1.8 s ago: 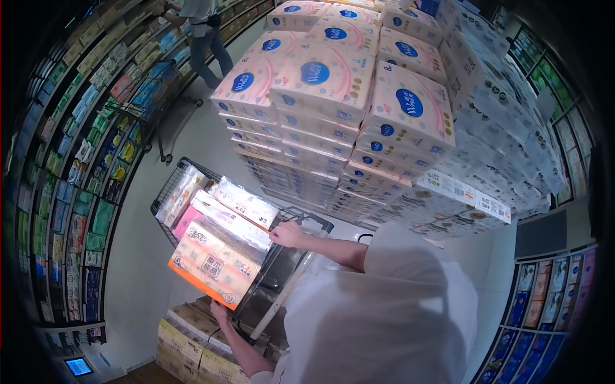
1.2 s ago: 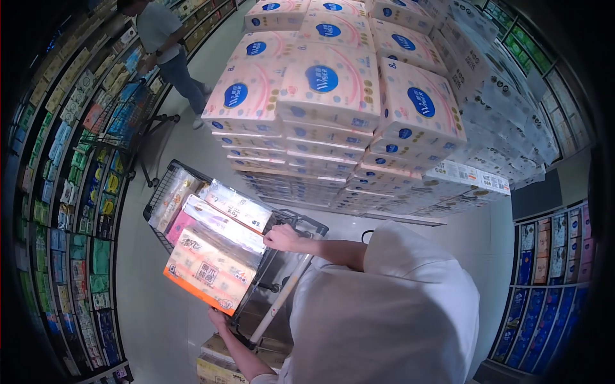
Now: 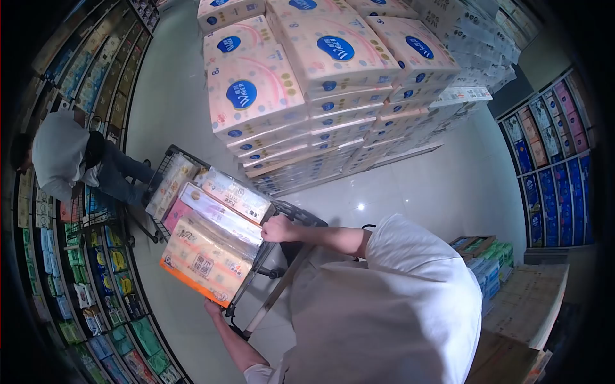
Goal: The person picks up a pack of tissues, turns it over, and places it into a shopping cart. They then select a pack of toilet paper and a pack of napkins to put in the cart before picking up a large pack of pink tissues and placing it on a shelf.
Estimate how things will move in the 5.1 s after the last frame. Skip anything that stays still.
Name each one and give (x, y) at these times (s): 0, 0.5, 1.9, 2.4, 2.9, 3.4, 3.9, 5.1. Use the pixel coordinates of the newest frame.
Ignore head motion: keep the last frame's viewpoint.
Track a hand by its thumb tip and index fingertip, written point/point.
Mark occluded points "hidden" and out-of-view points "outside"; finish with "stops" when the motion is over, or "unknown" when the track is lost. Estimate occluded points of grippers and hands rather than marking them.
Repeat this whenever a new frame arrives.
black wire shopping cart: (231, 238) (205, 220) (174, 163) (170, 136) (173, 115) (175, 99) (177, 83) (183, 55)
beige tissue pack with orange edge: (208, 260) (185, 245) (154, 169) (150, 143) (152, 125) (155, 108) (159, 88) (167, 58)
left hand: (208, 292)/(210, 288) (180, 273)/(184, 271) (144, 197)/(142, 195) (138, 166)/(139, 166) (141, 146)/(140, 147) (142, 125)/(141, 126) (146, 104)/(145, 105) (154, 70)/(154, 69)
right hand: (263, 233)/(271, 233) (232, 226)/(238, 226) (180, 163)/(185, 164) (176, 132)/(180, 134) (177, 107)/(181, 109) (178, 90)/(181, 92) (182, 75)/(184, 78) (187, 48)/(189, 50)

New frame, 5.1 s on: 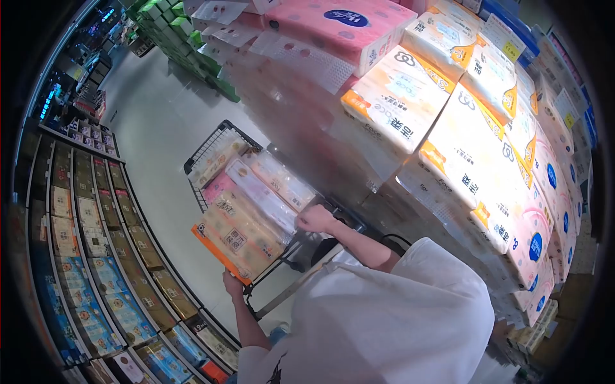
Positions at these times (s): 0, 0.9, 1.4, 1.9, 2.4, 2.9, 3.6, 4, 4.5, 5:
black wire shopping cart: (261, 209) (234, 179) (221, 168) (215, 160) stops
beige tissue pack with orange edge: (238, 235) (209, 199) (197, 181) (186, 171) (192, 179) (187, 173) (201, 187) (209, 195) stops
white and lavender tissue pack: (261, 196) (261, 196) (261, 196) (261, 196) (261, 196) (218, 148) stops
left hand: (240, 271)/(231, 265) (203, 227)/(204, 225) (189, 207)/(188, 203) (174, 185)/(184, 181) (182, 195)/(192, 194) (155, 164)/(164, 163) (174, 163)/(182, 165) (180, 157)/(180, 159) (189, 162)/(183, 165) (180, 150)/(181, 156)
right hand: (301, 222)/(305, 222) (253, 183)/(263, 183) (235, 163)/(244, 165) (196, 146)/(198, 148) (200, 152)/(201, 154) (190, 134)/(190, 119) (193, 136)/(192, 117) (190, 133)/(190, 119) (192, 121)/(195, 128) (192, 127)/(196, 131)

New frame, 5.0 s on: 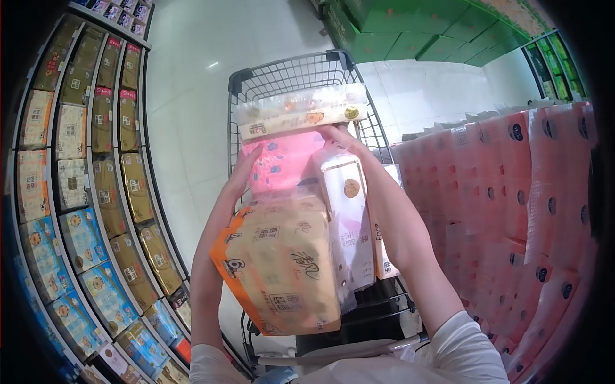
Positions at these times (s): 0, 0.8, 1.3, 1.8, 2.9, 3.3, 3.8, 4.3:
pink tissue pack with blue logo: (283, 163) (284, 142) (285, 135) (276, 231) (288, 279) (349, 353) outside hidden
left hand: (264, 149)/(254, 144) (229, 159)/(231, 149) (221, 177)/(215, 147) (215, 310)/(181, 227) (231, 318)/(246, 283) outside/(268, 344) unknown
right hand: (317, 122)/(316, 124) (322, 142)/(338, 104) (333, 153)/(356, 104) (377, 255)/(428, 181) (335, 292)/(349, 235) (401, 377)/(444, 326) outside unknown

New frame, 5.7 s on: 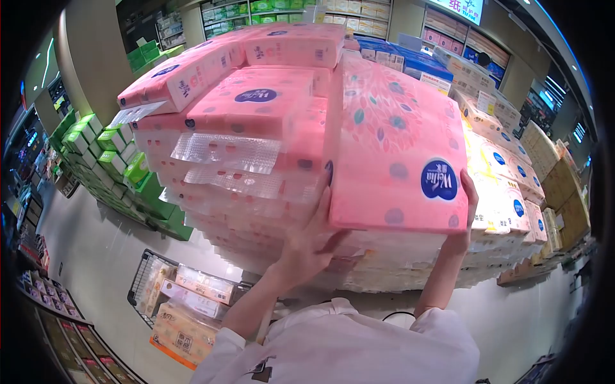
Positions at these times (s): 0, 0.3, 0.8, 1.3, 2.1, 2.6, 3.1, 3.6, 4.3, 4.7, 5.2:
black wire shopping cart: (192, 305) (192, 305) (192, 305) (192, 305) (192, 305) (193, 307) (175, 310) (159, 307) (147, 291) (145, 272) (149, 250)
pink tissue pack with blue logo: (399, 154) (377, 137) (361, 125) (358, 114) (275, 111) stops
left hand: (342, 233)/(330, 186) (322, 190)/(306, 150) (341, 176)/(331, 141) (336, 159)/(332, 123) (225, 304)/(219, 293) (227, 368)/(220, 366) (211, 369)/(208, 367) (183, 360)/(182, 360) (158, 342)/(155, 339) (144, 321)/(141, 318) (132, 295)/(130, 290)
right hand: (465, 171)/(448, 157) (443, 141)/(428, 137) (431, 122)/(409, 121) (423, 113)/(404, 116) (281, 300)/(262, 294) (244, 300)/(239, 292) (237, 317)/(220, 311) (216, 316)/(206, 309) (199, 315)/(195, 305) (189, 307)/(186, 295) (178, 293)/(179, 283)

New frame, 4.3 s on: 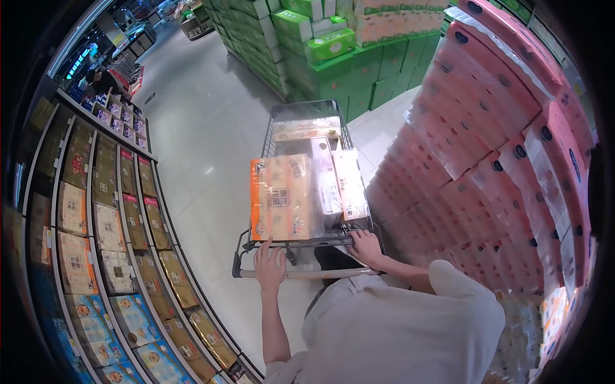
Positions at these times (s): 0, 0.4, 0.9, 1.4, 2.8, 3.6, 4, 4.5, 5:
black wire shopping cart: (307, 192) (316, 170) (332, 148) (336, 133) (357, 96) (378, 85) (388, 81) (399, 77) (407, 75)
left hand: (283, 255)/(280, 250) (276, 222)/(274, 216) (276, 182)/(275, 175) (279, 154)/(280, 147) (307, 95)/(308, 93) (338, 75)/(338, 74) (351, 68)/(351, 68) (366, 62)/(370, 57) (377, 59)/(381, 53)
right hand: (350, 248)/(352, 235) (345, 235)/(350, 221) (340, 212)/(347, 201) (335, 190)/(343, 181) (354, 141)/(358, 135) (378, 115)/(380, 111) (388, 107)/(390, 104) (397, 102)/(401, 99) (406, 98)/(410, 97)

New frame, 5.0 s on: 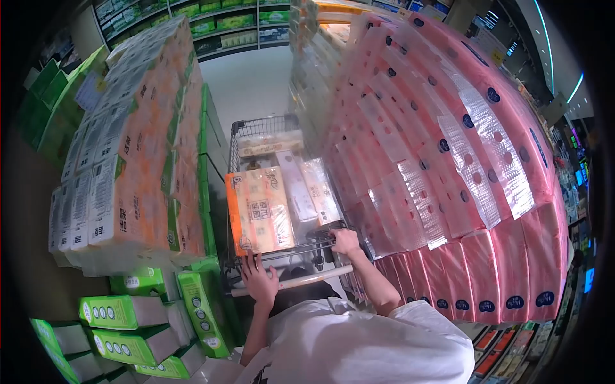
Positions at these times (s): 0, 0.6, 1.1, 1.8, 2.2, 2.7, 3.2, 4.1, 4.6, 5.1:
black wire shopping cart: (279, 204) (272, 176) (269, 163) (266, 142) (259, 113) stops
white and orange Face tissue pack: (321, 191) (321, 191) (321, 191) (298, 126) (296, 123) (295, 120) (292, 104) (283, 47) (278, 55) (274, 55)
left hand: (270, 268)/(258, 254) (265, 228)/(255, 212) (258, 206)/(250, 191) (247, 177)/(241, 165) (270, 137)/(272, 129) (287, 128)/(290, 135) (285, 123)/(298, 133) (254, 64)/(265, 67) (241, 63)/(252, 64) (230, 54)/(242, 54)
right hand: (335, 246)/(331, 235) (328, 210)/(324, 203) (322, 193)/(317, 187) (307, 147)/(302, 138) (298, 120)/(307, 114) (293, 113)/(295, 113) (292, 91)/(292, 95) (317, 57)/(321, 55) (323, 60)/(313, 59) (328, 61)/(307, 66)

